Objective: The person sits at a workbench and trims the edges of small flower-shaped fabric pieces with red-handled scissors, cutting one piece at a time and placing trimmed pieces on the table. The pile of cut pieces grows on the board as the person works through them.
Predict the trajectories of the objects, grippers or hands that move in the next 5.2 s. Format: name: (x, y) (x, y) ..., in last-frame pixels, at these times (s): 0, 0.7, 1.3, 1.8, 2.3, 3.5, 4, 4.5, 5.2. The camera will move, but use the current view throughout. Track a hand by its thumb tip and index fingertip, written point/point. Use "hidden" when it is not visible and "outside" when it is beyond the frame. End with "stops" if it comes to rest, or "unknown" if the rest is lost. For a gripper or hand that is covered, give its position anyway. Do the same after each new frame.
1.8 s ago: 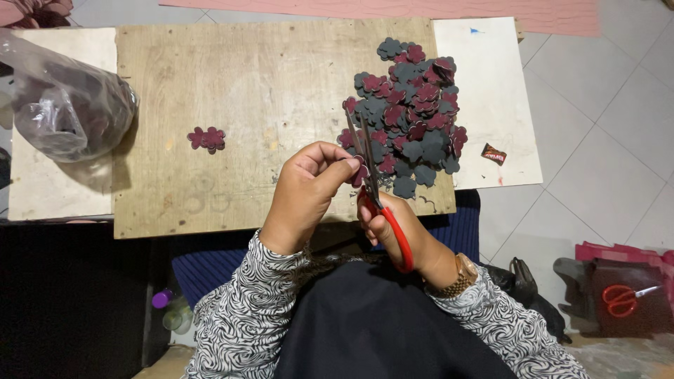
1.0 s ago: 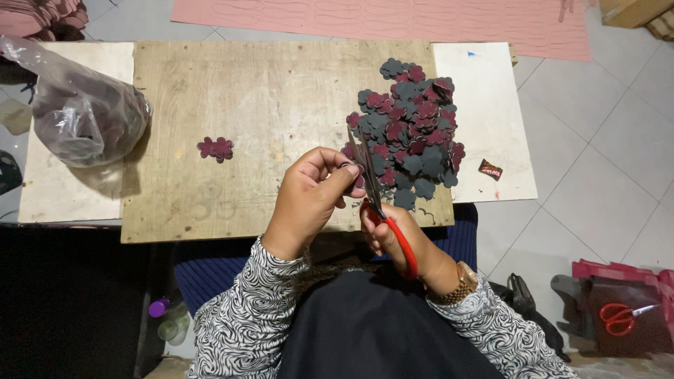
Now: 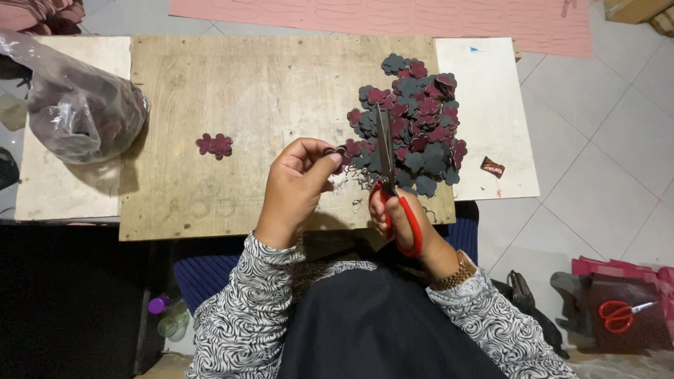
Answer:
large red-handled scissors: (389, 183) (375, 204) (375, 204) (374, 200) (389, 190) (405, 174) (408, 177) (410, 177) (480, 194)
maroon fabric flower piece: (336, 158) (354, 179) (356, 182) (356, 179) (357, 174) (368, 154) (387, 172) (394, 188) (401, 207)
left hand: (335, 158)/(333, 153) (353, 174)/(347, 175) (357, 179)/(350, 178) (356, 176)/(349, 176) (351, 174)/(354, 164) (360, 161)/(357, 142) (380, 176)/(376, 165) (385, 191)/(389, 179) (382, 212)/(377, 182)
right hand: (393, 202)/(382, 215) (373, 227)/(366, 219) (373, 228)/(368, 221) (369, 220)/(369, 222) (394, 202)/(380, 213) (405, 178)/(388, 196) (400, 176)/(388, 197) (399, 177)/(388, 198) (409, 218)/(434, 208)

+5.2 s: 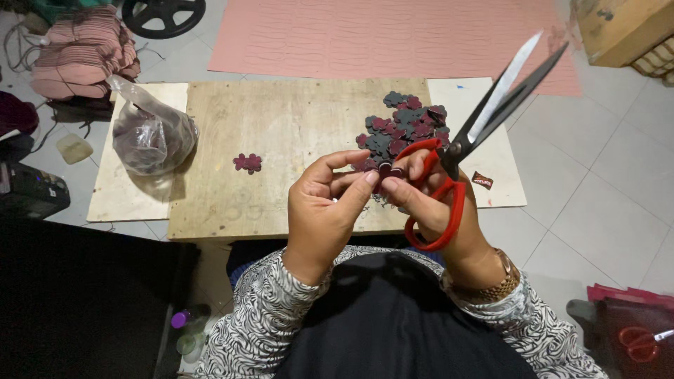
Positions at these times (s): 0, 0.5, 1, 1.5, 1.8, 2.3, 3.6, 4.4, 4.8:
large red-handled scissors: (451, 158) (443, 176) (386, 212) (388, 210) (390, 209) (391, 210) (457, 168) (400, 196) (387, 208)
maroon fabric flower piece: (386, 175) (364, 169) (360, 173) (362, 173) (363, 171) (362, 174) (387, 185) (366, 176) (365, 179)
left hand: (369, 177)/(365, 155) (361, 177)/(362, 164) (363, 179)/(346, 142) (365, 180)/(344, 143) (366, 179)/(345, 143) (363, 179)/(344, 150) (373, 187)/(370, 155) (367, 176)/(361, 171) (362, 177)/(355, 175)
right hand: (394, 183)/(415, 176) (397, 201)/(402, 200) (376, 244)/(371, 228) (390, 236)/(383, 237) (395, 234)/(381, 235) (393, 233)/(386, 236) (402, 191)/(406, 182) (374, 226)/(374, 201) (382, 237)/(373, 228)

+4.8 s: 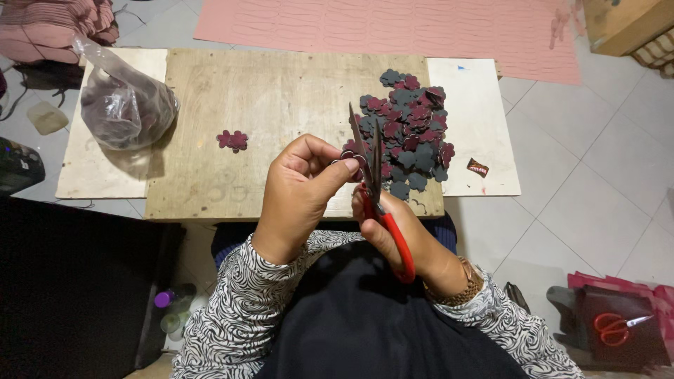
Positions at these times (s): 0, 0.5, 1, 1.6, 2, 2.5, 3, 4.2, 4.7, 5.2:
large red-handled scissors: (375, 197) (375, 198) (374, 196) (390, 177) (386, 181) (381, 186) (380, 188) (372, 203) (371, 208) (369, 210)
maroon fabric flower piece: (353, 165) (351, 170) (347, 167) (348, 160) (350, 158) (341, 155) (346, 155) (349, 163) (352, 165) (354, 175)
left hand: (350, 162)/(342, 160) (351, 167)/(341, 164) (349, 166)/(343, 160) (346, 160)/(345, 148) (346, 163)/(340, 135) (342, 160)/(346, 143) (346, 161)/(341, 150) (343, 166)/(342, 145) (346, 168)/(333, 140) (350, 177)/(336, 144)
right hand: (367, 228)/(360, 217) (369, 224)/(364, 223) (370, 218)/(364, 224) (384, 194)/(378, 210) (385, 199)/(370, 209) (375, 205)/(366, 214) (374, 209)/(366, 217) (380, 232)/(348, 222) (368, 241)/(349, 216) (368, 246)/(346, 214)

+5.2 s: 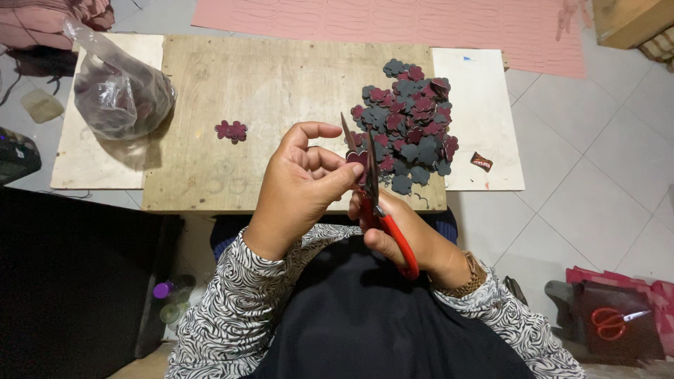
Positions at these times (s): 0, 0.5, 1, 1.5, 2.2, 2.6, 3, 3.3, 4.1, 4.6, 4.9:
large red-handled scissors: (373, 201) (373, 201) (379, 203) (381, 197) (385, 192) (380, 192) (380, 190) (379, 190) (373, 193) stops
maroon fabric flower piece: (358, 164) (358, 164) (368, 178) (371, 176) (376, 170) (375, 171) (374, 171) (371, 171) (359, 174) (353, 173) (350, 173)
left hand: (353, 167)/(339, 132) (356, 168)/(347, 150) (364, 179)/(361, 180) (368, 178)/(361, 183) (376, 173)/(371, 176) (367, 166)/(366, 166) (367, 163)/(367, 164) (364, 164)/(363, 163) (353, 164)/(352, 164) (347, 160)/(348, 160) (345, 159)/(344, 162)
right hand: (372, 239)/(349, 206) (371, 233)/(355, 213) (383, 242)/(350, 217) (381, 235)/(355, 213) (385, 219)/(365, 214) (379, 221)/(367, 218) (383, 217)/(368, 217) (383, 219)/(368, 219) (378, 220)/(370, 225) (375, 217)/(370, 226) (373, 217)/(368, 225)

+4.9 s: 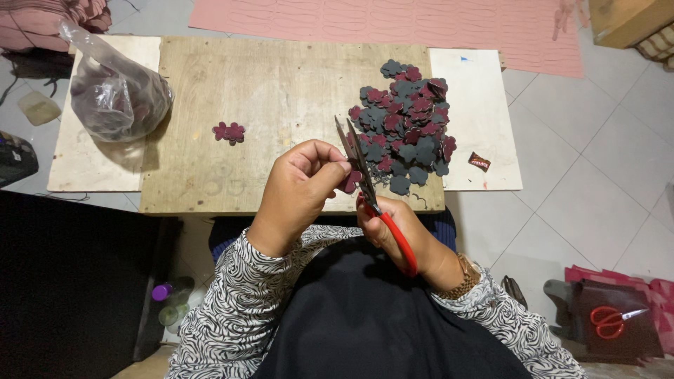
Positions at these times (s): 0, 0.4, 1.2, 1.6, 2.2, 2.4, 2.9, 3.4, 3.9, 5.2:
large red-handled scissors: (371, 197) (378, 193) (420, 159) (414, 162) (408, 165) (406, 166) (386, 179) (363, 202) (364, 199) (370, 203)
maroon fabric flower piece: (350, 178) (349, 175) (375, 170) (372, 170) (354, 158) (364, 170) (347, 160) (341, 162) (345, 165) (356, 180)
left hand: (344, 164)/(344, 167) (343, 166)/(344, 161) (351, 183)/(352, 142) (365, 177)/(361, 173) (343, 164)/(344, 164) (352, 174)/(351, 175) (337, 163)/(338, 154) (338, 165)/(327, 143) (343, 169)/(327, 142) (354, 178)/(351, 178)
right hand: (373, 222)/(367, 229) (375, 210)/(368, 221) (383, 178)/(380, 188) (381, 179)/(377, 190) (381, 181)/(375, 194) (379, 184)/(373, 184) (366, 202)/(361, 199) (350, 237)/(344, 215) (356, 230)/(351, 219) (376, 234)/(361, 231)

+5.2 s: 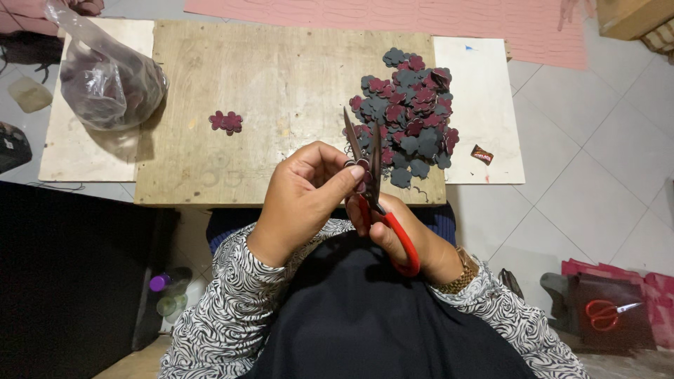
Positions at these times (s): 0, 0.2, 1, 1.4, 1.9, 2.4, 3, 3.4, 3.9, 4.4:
large red-handled scissors: (372, 198) (372, 197) (372, 197) (371, 197) (370, 197) (368, 196) (408, 167) (419, 161) (421, 160) (411, 162)
maroon fabric flower piece: (358, 174) (360, 176) (360, 179) (357, 179) (352, 180) (341, 178) (355, 172) (366, 171) (357, 163) (368, 171)
left hand: (356, 172)/(353, 171) (358, 175)/(354, 176) (356, 176)/(355, 179) (354, 176)/(352, 177) (348, 173)/(348, 173) (339, 170)/(339, 170) (353, 176)/(354, 169) (338, 169)/(346, 158) (355, 173)/(348, 172) (355, 173)/(357, 177)
right hand: (379, 231)/(362, 226) (378, 231)/(362, 222) (372, 228)/(368, 226) (370, 228)/(368, 226) (370, 224)/(368, 228) (367, 223)/(369, 228) (375, 190)/(371, 195) (383, 182)/(380, 190) (387, 180)/(376, 185) (383, 180)/(376, 179)

